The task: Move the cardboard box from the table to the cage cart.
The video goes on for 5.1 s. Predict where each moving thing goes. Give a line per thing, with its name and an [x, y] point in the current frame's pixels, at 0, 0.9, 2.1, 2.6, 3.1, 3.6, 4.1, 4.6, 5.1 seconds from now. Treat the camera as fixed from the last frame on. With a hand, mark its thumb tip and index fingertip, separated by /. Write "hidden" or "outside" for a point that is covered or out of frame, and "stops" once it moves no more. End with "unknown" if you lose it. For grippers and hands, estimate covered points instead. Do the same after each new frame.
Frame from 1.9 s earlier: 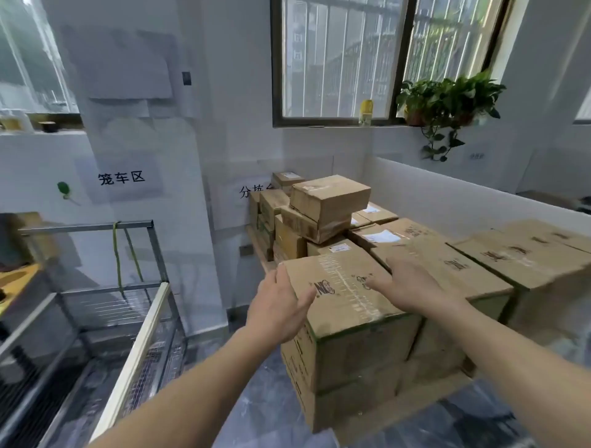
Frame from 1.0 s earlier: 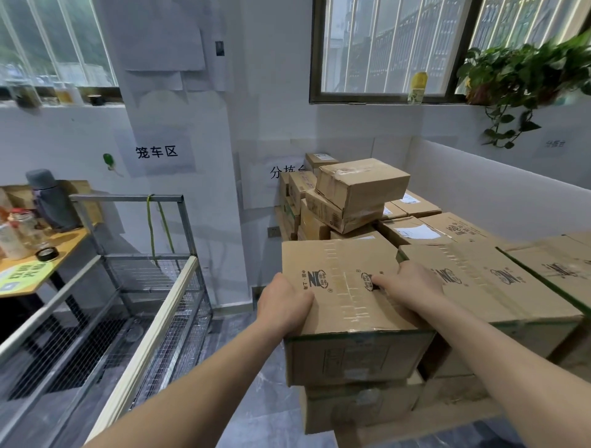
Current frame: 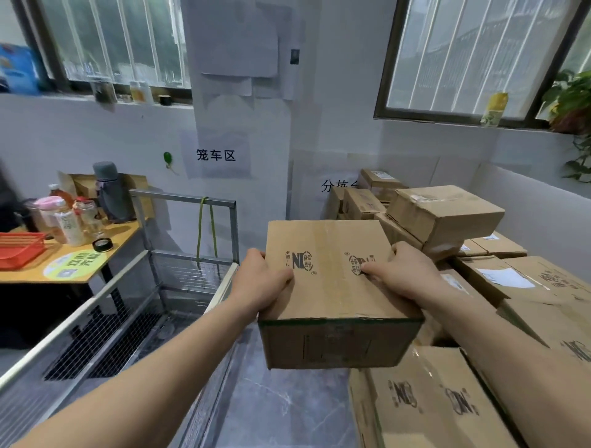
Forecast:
cardboard box with green trim and black logos: [332, 282] [198, 201] [152, 254] [156, 288] [162, 312] [165, 317] [165, 314] [168, 318] [168, 318]
left hand: [290, 271]/[272, 260] [177, 214]/[160, 202] [151, 267]/[119, 265] [159, 297]/[130, 298] [167, 320]/[144, 322] [165, 331]/[153, 325] [165, 330]/[154, 322] [161, 307]/[144, 306] [173, 236]/[155, 225]
right hand: [360, 262]/[386, 258] [215, 200]/[223, 189] [167, 250]/[162, 237] [173, 284]/[160, 274] [179, 306]/[165, 298] [182, 309]/[178, 305] [178, 312]/[167, 302] [166, 294]/[164, 285] [180, 229]/[185, 217]

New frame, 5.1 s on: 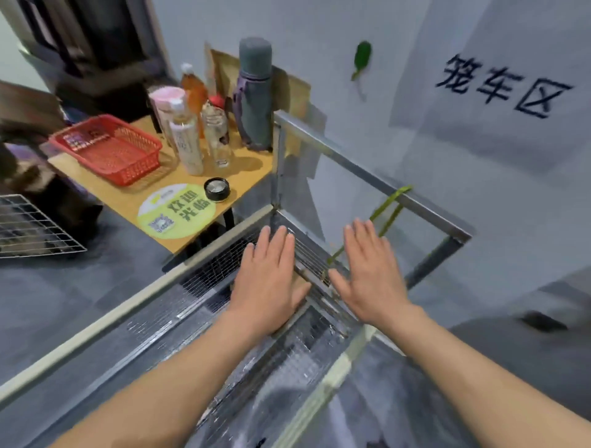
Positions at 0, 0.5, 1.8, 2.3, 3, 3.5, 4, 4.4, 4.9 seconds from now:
cardboard box with green trim and black logos: hidden hidden hidden hidden hidden outside outside [133, 446] [114, 418]
left hand: [310, 279]/[287, 233] outside unknown
right hand: [331, 267]/[349, 228] outside unknown

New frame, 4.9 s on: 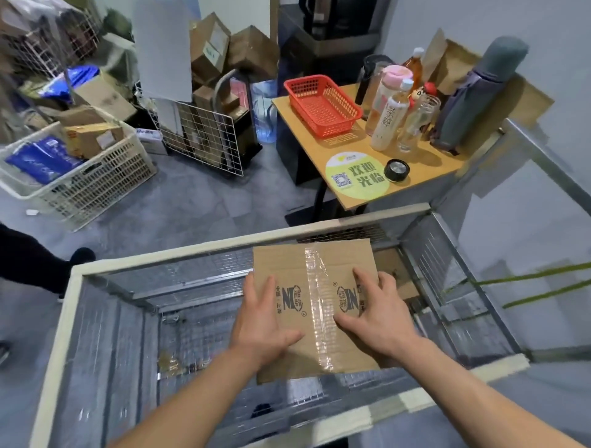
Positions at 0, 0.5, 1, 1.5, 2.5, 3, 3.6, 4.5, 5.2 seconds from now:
cardboard box with green trim and black logos: [319, 305] [306, 312] [321, 298] [326, 292] [336, 304] stops
left hand: [307, 329]/[273, 269] [301, 323]/[271, 289] [314, 311]/[297, 288] [315, 305]/[302, 281] [395, 263]/[383, 216] outside unknown
right hand: [335, 311]/[355, 267] [316, 314]/[329, 286] [331, 305]/[338, 278] [335, 296]/[343, 276] [412, 264]/[439, 234] outside unknown

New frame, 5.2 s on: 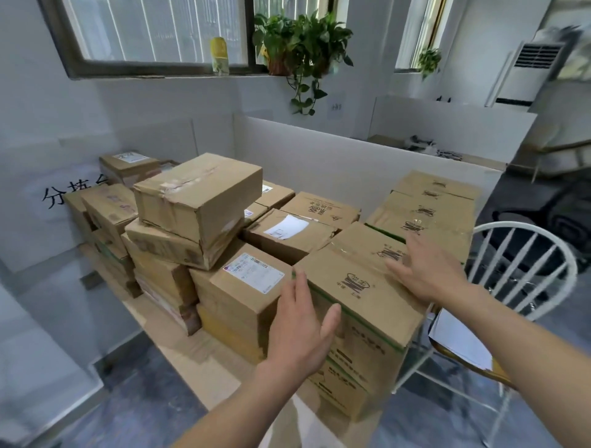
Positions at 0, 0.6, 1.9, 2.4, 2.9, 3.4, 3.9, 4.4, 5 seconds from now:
cardboard box with green trim and black logos: [365, 291] [367, 295] hidden hidden hidden hidden hidden hidden outside
left hand: [339, 301]/[302, 261] [350, 308]/[323, 287] unknown
right hand: [383, 257]/[400, 236] [382, 259]/[403, 273] outside unknown

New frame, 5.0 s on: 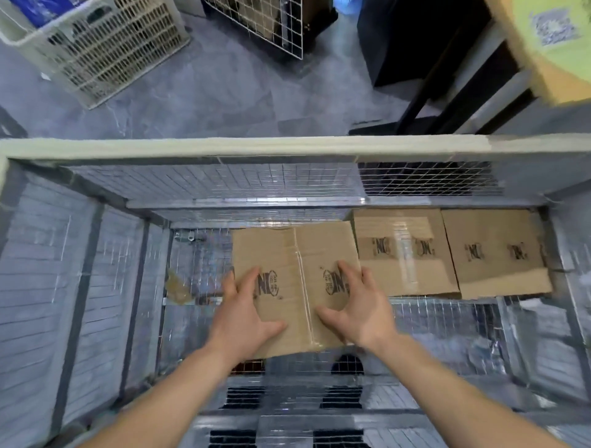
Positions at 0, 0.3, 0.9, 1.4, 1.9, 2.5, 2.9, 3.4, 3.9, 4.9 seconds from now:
cardboard box with green trim and black logos: [298, 286] [306, 263] [309, 249] [313, 265] stops
left hand: [291, 323]/[257, 263] [295, 292]/[274, 249] [288, 264]/[279, 227] [320, 263]/[312, 182] unknown
right hand: [315, 308]/[340, 260] [317, 290]/[339, 246] [329, 283]/[335, 243] [360, 271]/[408, 219] unknown

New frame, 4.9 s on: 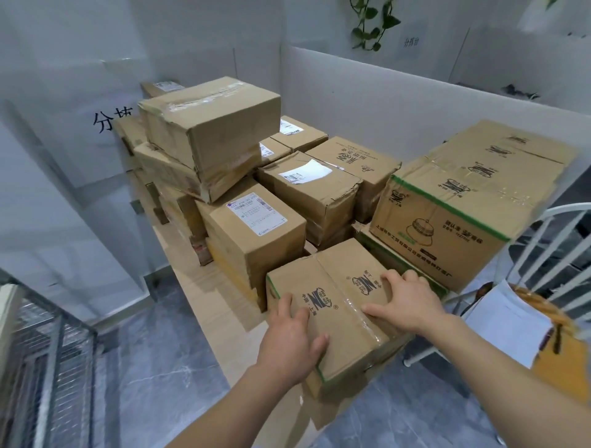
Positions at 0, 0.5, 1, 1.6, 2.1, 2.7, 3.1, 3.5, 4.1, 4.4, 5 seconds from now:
cardboard box with green trim and black logos: [340, 305] [286, 358] [52, 376] outside hidden hidden hidden outside outside outside outside
left hand: [329, 329]/[309, 308] [241, 414]/[221, 369] outside unknown
right hand: [361, 306]/[382, 278] [277, 389]/[314, 333] outside/[31, 363] unknown

